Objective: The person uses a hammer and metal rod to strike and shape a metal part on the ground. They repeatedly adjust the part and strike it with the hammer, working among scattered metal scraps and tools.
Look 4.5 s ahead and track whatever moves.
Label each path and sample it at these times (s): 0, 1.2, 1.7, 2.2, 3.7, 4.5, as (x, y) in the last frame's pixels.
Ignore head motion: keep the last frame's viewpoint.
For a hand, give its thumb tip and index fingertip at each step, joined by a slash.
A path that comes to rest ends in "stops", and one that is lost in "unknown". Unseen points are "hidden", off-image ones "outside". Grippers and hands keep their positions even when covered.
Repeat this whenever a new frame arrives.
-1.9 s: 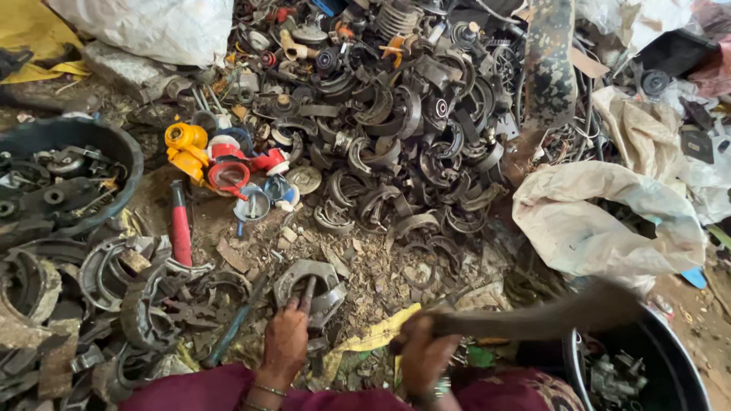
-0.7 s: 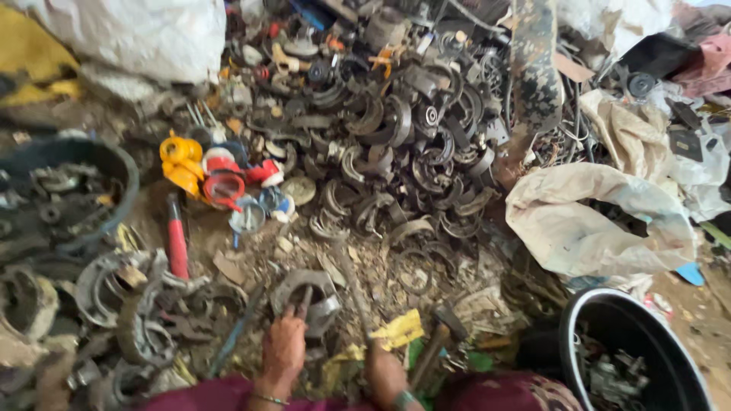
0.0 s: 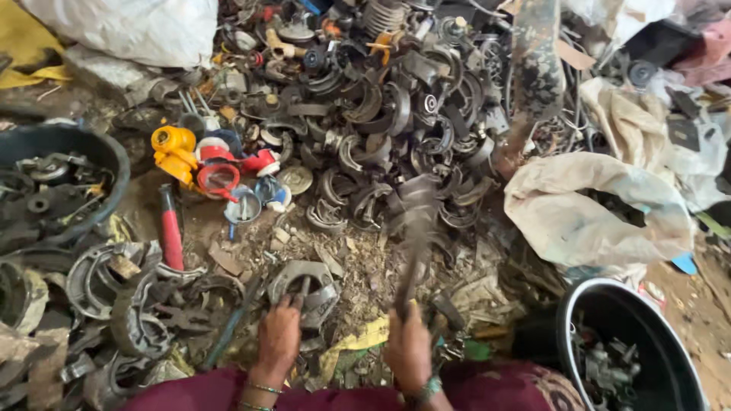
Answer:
long curved metal blade: (413, 251) (546, 309) (499, 295) (497, 285) (421, 255) (338, 288)
left hand: (296, 318)/(301, 300) (296, 316)/(299, 306) (298, 321)/(299, 303) (298, 315)/(298, 298) (298, 321)/(300, 313) (301, 323)/(300, 321)
right hand: (397, 323)/(401, 321) (427, 326)/(436, 314) (408, 324)/(411, 323) (412, 320)/(417, 318) (396, 322)/(408, 314) (363, 340)/(371, 330)

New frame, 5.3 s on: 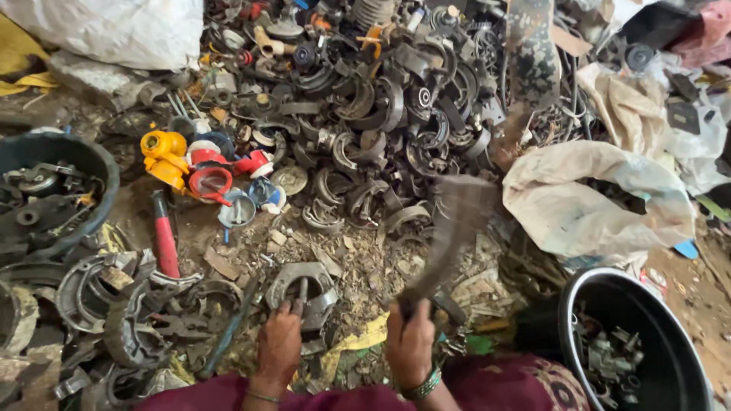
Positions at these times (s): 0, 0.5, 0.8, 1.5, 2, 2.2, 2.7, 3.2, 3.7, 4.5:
long curved metal blade: (443, 249) (415, 255) (353, 294) (337, 277) (354, 297) (352, 301) (349, 300) (348, 297) stops
curved grey metal brake shoe: (302, 296) (301, 297) (297, 297) (294, 303) (305, 300) (312, 304) (319, 320) (310, 311) (305, 306) (301, 301)
left hand: (292, 320)/(297, 303) (293, 318)/(299, 299) (293, 310)/(293, 310) (292, 314)/(289, 294) (312, 306)/(301, 268) (317, 308)/(307, 270) (318, 320)/(311, 285) (306, 313)/(295, 288) (302, 315)/(287, 291) (297, 301)/(280, 277)
right hand: (393, 314)/(396, 313) (386, 318)/(389, 316) (362, 327)/(370, 319) (361, 344)/(364, 322) (342, 333)/(359, 320) (347, 334)/(364, 319) (339, 345)/(355, 325) (338, 353)/(355, 333) (337, 349)/(354, 328) (375, 321)/(376, 330)

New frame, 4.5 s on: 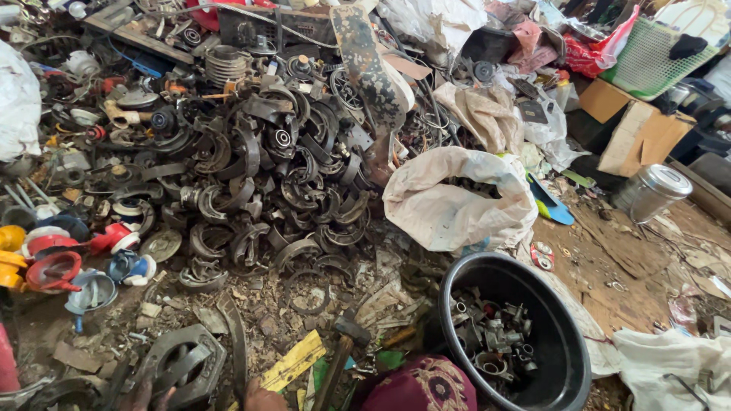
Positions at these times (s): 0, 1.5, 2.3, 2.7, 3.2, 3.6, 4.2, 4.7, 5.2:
long curved metal blade: (238, 342) (256, 308) (230, 340) (227, 346) (243, 343) (229, 337) (226, 354) (224, 353) (219, 353)
left hand: (175, 370)/(152, 349) (170, 393)/(162, 373) (165, 399)/(167, 378) (168, 400)/(170, 380) (162, 395)/(168, 377) (162, 400)/(166, 378) (165, 399)/(161, 379) (166, 399)/(171, 380) (168, 399)/(171, 379)
right hand: (268, 366)/(276, 375) (252, 388)/(257, 364) (257, 404)/(260, 375) (262, 400)/(267, 392) (259, 399)/(267, 388) (254, 394)/(261, 380) (250, 407)/(258, 386) (254, 408)/(261, 382) (257, 402)/(263, 392)

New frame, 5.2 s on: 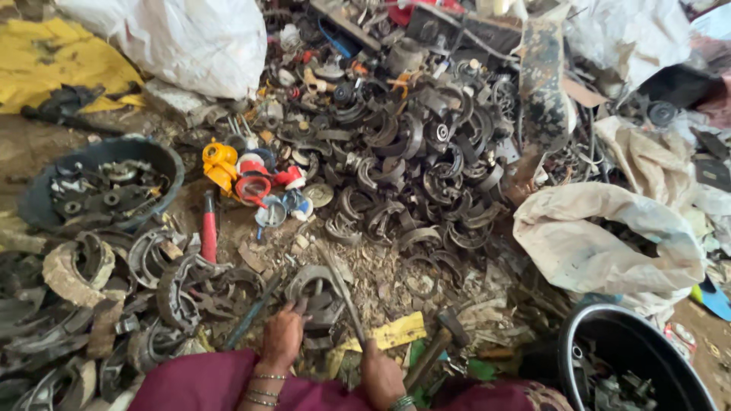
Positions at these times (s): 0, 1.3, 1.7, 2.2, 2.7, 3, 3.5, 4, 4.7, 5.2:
long curved metal blade: (346, 297) (399, 273) (374, 277) (382, 283) (375, 279) (428, 313) (424, 305) (409, 295) (383, 288) (351, 291)
right hand: (366, 350)/(372, 343) (384, 337)/(390, 333) (380, 338)/(386, 331) (384, 336)/(389, 329) (379, 340)/(387, 335) (385, 330)/(388, 331) (385, 339)/(393, 333) (388, 331)/(390, 329) (381, 339)/(390, 326) (368, 342)/(374, 334)

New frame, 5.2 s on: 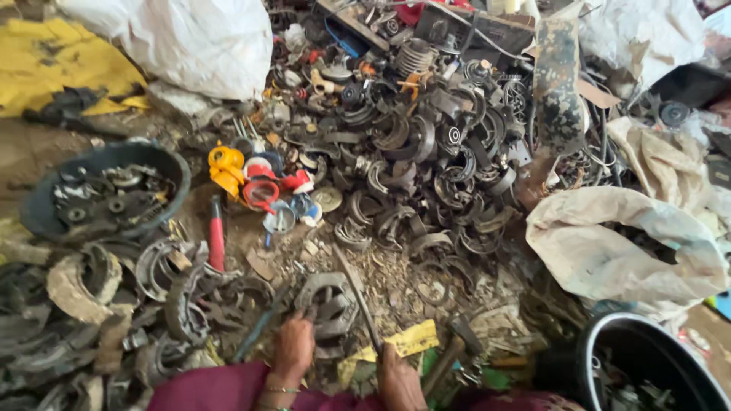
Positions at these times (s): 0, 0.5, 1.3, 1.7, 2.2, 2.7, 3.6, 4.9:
long curved metal blade: (361, 300) (378, 284) (353, 301) (398, 299) (389, 310) stops
curved grey metal brake shoe: (318, 306) (321, 303) (322, 309) (326, 303) (335, 297) (335, 282) (329, 279) (334, 293)
left hand: (313, 311)/(313, 309) (318, 318)/(315, 307) (314, 320)/(313, 317) (325, 329)/(313, 295) (347, 297)/(326, 296) (349, 285)/(340, 283) (309, 282)/(314, 282) (341, 308)/(348, 284)
right hand: (379, 353)/(384, 345) (388, 345)/(396, 334) (381, 355)/(388, 347) (389, 350)/(394, 352) (374, 348)/(375, 351) (370, 347)/(372, 349) (374, 352)/(382, 349) (368, 357)/(379, 351)

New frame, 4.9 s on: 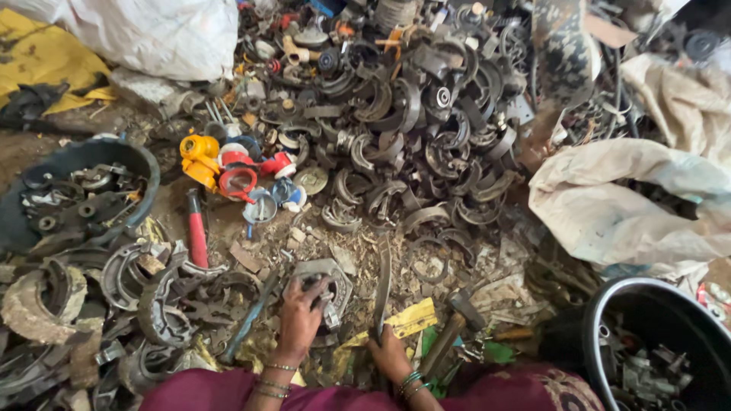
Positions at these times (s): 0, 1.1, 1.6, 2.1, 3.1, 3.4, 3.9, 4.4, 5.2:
long curved metal blade: (383, 291) (386, 289) (384, 286) (382, 273) (480, 294) (405, 259) (444, 244) (442, 243) (365, 278)
left hand: (328, 300)/(333, 275) (311, 282)/(313, 275) (312, 281)/(317, 276) (318, 279)/(320, 276) (332, 277)/(332, 275) (331, 281)/(329, 277) (326, 275)/(326, 272) stops
right hand: (367, 341)/(379, 334) (371, 340)/(385, 334) (376, 335)/(378, 335) (384, 343)/(393, 324) (398, 332)/(405, 321) (396, 341)/(407, 332) (414, 327)/(420, 322) (414, 326)/(419, 320) (383, 335)/(389, 327)

